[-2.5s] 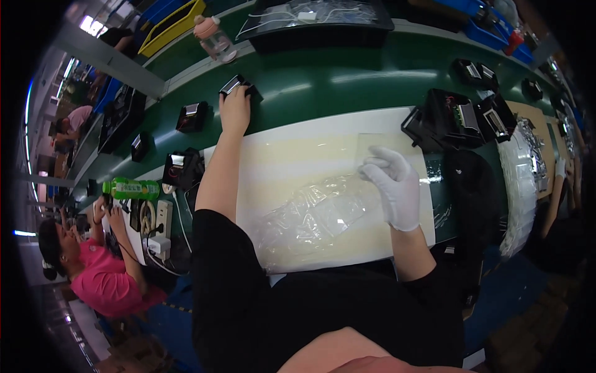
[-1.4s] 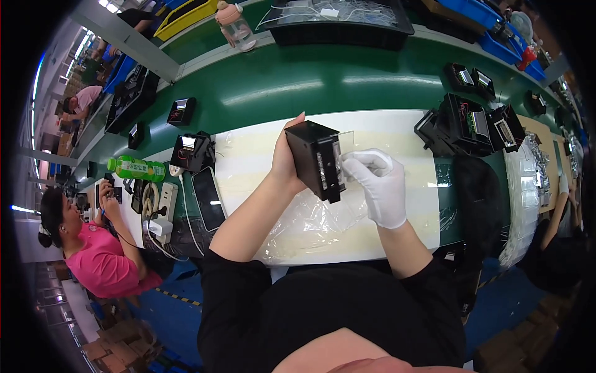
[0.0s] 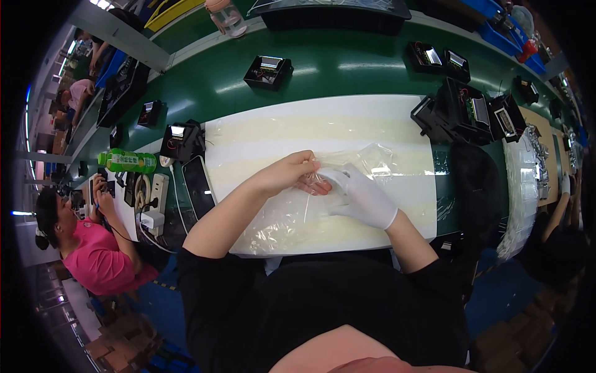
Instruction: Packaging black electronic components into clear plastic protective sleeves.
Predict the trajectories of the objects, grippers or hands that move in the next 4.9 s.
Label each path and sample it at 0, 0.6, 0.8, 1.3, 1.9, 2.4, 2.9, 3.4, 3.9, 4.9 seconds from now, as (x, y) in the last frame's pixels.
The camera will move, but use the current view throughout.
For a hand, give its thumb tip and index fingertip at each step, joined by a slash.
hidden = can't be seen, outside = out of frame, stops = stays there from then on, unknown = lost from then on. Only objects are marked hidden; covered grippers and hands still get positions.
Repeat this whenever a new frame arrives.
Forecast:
black plastic component housing: (180, 140) (180, 140) (180, 140) (195, 156) (267, 191) (161, 116) stops
black plastic component housing: (426, 56) (426, 56) (426, 56) (426, 56) (426, 56) (426, 56) (426, 56) (426, 56) (426, 56) (266, 92)
crumpled clear plastic sleeve: (312, 198) (319, 198) (307, 206) (307, 206) (307, 206) (307, 206) (311, 202) (305, 204) (314, 210) (318, 207)
small clear panel: hidden hidden hidden (325, 180) (302, 187) hidden hidden hidden hidden hidden
left hand: (323, 165)/(317, 175) (329, 172)/(324, 163) (303, 165)/(298, 149) (171, 154)/(178, 147) (261, 126)/(273, 145) (323, 146)/(314, 133) (333, 154)/(334, 166) (332, 162)/(326, 164) (341, 169)/(325, 164) (243, 77)/(253, 79)
right hand: (338, 206)/(329, 184) (391, 217)/(399, 217) (413, 200)/(424, 202) (339, 173)/(335, 169) (309, 191)/(308, 192) (355, 211)/(346, 197) (348, 204)/(343, 166) (343, 200)/(341, 163) (355, 199)/(357, 192) (387, 148)/(384, 134)

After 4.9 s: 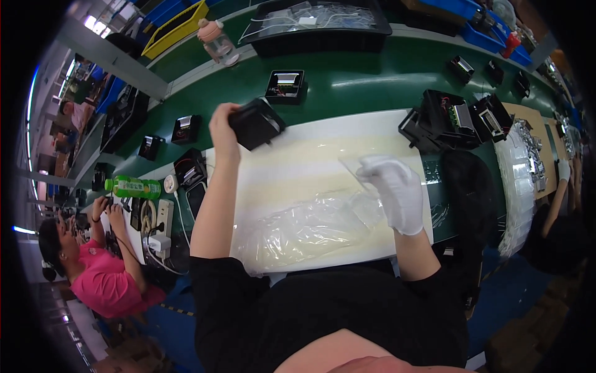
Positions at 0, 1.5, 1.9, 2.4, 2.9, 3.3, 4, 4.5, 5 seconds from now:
black plastic component housing: (256, 123) (166, 150) stops
black plastic component housing: (285, 86) (285, 86) (285, 86) (285, 86) (285, 86) (285, 86) (169, 135) (249, 159) (283, 186)
crumpled clear plastic sleeve: (312, 227) (332, 228) (333, 227) (330, 226) (326, 232) (323, 234) (274, 232) stops
small clear panel: hidden hidden hidden hidden hidden hidden hidden (329, 160) (309, 177)
left hand: (235, 108)/(244, 109) (362, 191)/(359, 191) (355, 179)/(351, 184) (355, 182)/(349, 204) (361, 177)/(363, 196) (365, 177)/(363, 193) (182, 139)/(175, 139) (225, 112)/(237, 120) (278, 127)/(283, 151)
right hand: (371, 166)/(368, 152) (372, 208)/(375, 205) (377, 212)/(371, 209) (383, 207)/(393, 191) (353, 215)/(362, 197) (380, 205)/(381, 197) (410, 174)/(408, 168) (338, 157)/(335, 156) (320, 178)/(317, 179)

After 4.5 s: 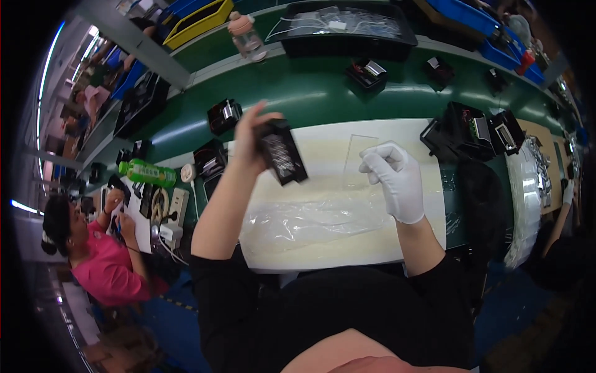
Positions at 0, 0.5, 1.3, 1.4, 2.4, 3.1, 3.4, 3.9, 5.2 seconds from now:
black plastic component housing: (281, 152) (319, 179) (276, 94) stops
black plastic component housing: (367, 74) (367, 74) (367, 74) (367, 74) (367, 74) (262, 91) (293, 111) (313, 169) (211, 113)
crumpled clear plastic sleeve: (307, 222) (307, 222) (334, 219) (340, 218) (348, 222) (282, 181) (282, 181) (282, 181) (199, 309)
small clear panel: (361, 159) (341, 174) hidden hidden hidden hidden hidden hidden hidden
small clear panel: hidden hidden hidden hidden hidden (400, 170) (381, 139) (338, 158) hidden
left hand: (256, 104)/(267, 114) (310, 124)/(314, 147) (372, 186)/(368, 175) (378, 188)/(373, 181) (369, 173)/(370, 179) (268, 106)/(261, 93) (264, 91)/(267, 85) (298, 119)/(309, 120) (208, 317)/(200, 322)
right hand: (370, 156)/(367, 155) (352, 175)/(348, 176) (400, 193)/(407, 179) (395, 195)/(402, 181) (388, 193)/(387, 182) (421, 164)/(415, 157) (388, 137)/(385, 132) (346, 153)/(347, 161) (315, 232)/(300, 228)

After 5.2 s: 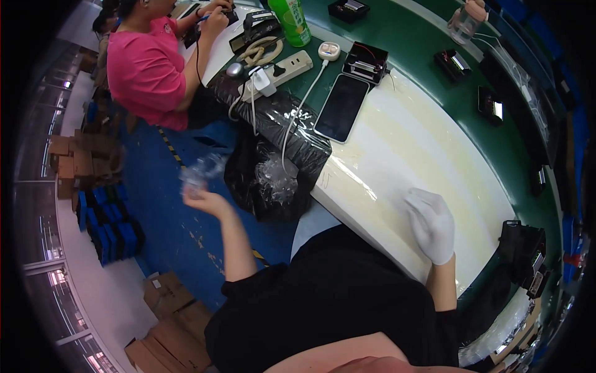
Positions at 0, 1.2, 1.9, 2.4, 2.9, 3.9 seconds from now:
black plastic component housing: (490, 104) (369, 48) (374, 52) (374, 52) hidden hidden
black plastic component housing: (538, 178) (538, 178) (435, 44) (380, 34) (389, 43) (389, 43)
left hand: (206, 187)/(193, 185) (270, 195)/(255, 192) (210, 214)/(205, 214) (207, 195)/(200, 192) (327, 162)/(323, 151) (414, 229)/(428, 221)
right hand: (414, 213)/(410, 200) (384, 74)/(383, 60) (432, 67)/(435, 55) (389, 36)/(404, 32) (408, 140)/(412, 119) (393, 291)/(395, 286)

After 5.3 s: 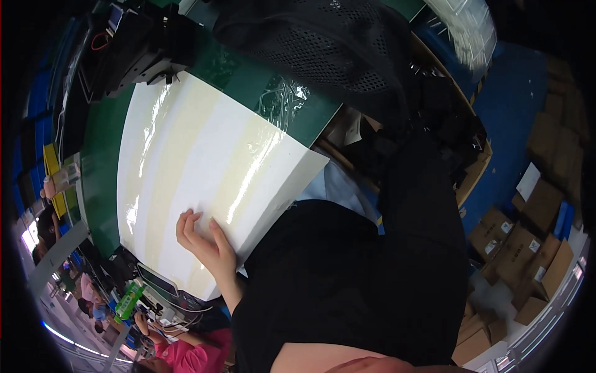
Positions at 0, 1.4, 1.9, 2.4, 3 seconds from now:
long plastic sleeve of clear panels: hidden (522, 193) hidden (143, 205) (146, 221)

